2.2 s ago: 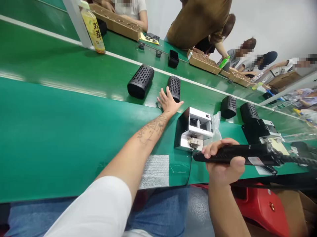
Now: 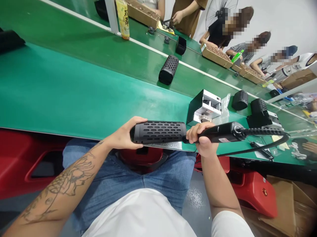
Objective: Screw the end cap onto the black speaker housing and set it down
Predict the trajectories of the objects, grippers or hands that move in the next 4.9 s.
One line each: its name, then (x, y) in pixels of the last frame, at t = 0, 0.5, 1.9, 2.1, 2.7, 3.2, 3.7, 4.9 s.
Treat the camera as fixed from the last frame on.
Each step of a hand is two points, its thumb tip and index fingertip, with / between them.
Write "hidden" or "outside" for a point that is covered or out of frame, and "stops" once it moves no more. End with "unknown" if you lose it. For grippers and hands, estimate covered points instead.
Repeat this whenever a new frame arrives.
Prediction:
black perforated speaker housing: (158, 132) (166, 133) (166, 133) (166, 133) (167, 133) (167, 132) (161, 132) (160, 133)
black corded electric screwdriver: (216, 134) (238, 109) (207, 132) (204, 137) (239, 110) (238, 117) (179, 125) (179, 132)
left hand: (142, 144)/(146, 121) (149, 143)/(155, 121) (155, 147)/(156, 122) (155, 147)/(156, 122) (153, 146)/(153, 121) (153, 145)/(153, 121) (156, 147)/(156, 121) (158, 147)/(155, 122)
right hand: (199, 140)/(198, 134) (238, 101)/(232, 107) (188, 136)/(191, 133) (184, 143)/(190, 137) (232, 100)/(230, 107) (238, 107)/(231, 111) (154, 129)/(165, 126) (157, 142)/(164, 132)

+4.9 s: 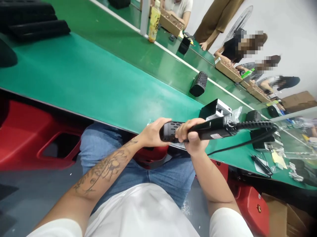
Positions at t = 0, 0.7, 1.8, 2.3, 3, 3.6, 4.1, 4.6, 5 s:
black perforated speaker housing: (174, 132) (180, 138) (182, 128) (181, 128) (182, 128) (181, 128) (178, 130) (181, 127) (180, 127)
black corded electric screwdriver: (208, 130) (246, 121) (238, 132) (244, 128) (259, 130) (221, 123) (211, 125) (255, 119) (250, 123)
left hand: (169, 144)/(170, 121) (175, 149)/(189, 132) (177, 137)/(187, 119) (178, 136)/(186, 119) (177, 136)/(183, 118) (178, 136)/(183, 121) (178, 135)/(180, 122) (178, 137)/(183, 117) (168, 134)/(173, 112)
right hand: (191, 135)/(190, 129) (241, 114)/(236, 118) (224, 132)/(221, 131) (237, 123)/(228, 124) (251, 122)/(242, 123) (199, 123)/(202, 124) (195, 130)/(195, 127) (251, 109)/(245, 114) (246, 114)/(239, 118)

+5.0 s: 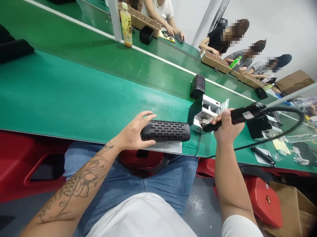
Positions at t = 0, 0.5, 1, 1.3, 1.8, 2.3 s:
black perforated speaker housing: (165, 131) (157, 131) (155, 131) (155, 131) (162, 129) (146, 67)
black corded electric screwdriver: (235, 117) (176, 121) (168, 122) (169, 123) (202, 117) (163, 120)
left hand: (154, 141)/(156, 116) (153, 144)/(152, 119) (156, 144)/(153, 117) (155, 145)/(153, 117) (145, 145)/(147, 118) (148, 80)/(131, 67)
right hand: (228, 109)/(225, 113) (157, 132)/(162, 119) (143, 138)/(156, 129) (142, 139)/(158, 131) (218, 117)/(197, 120) (165, 108)/(160, 112)

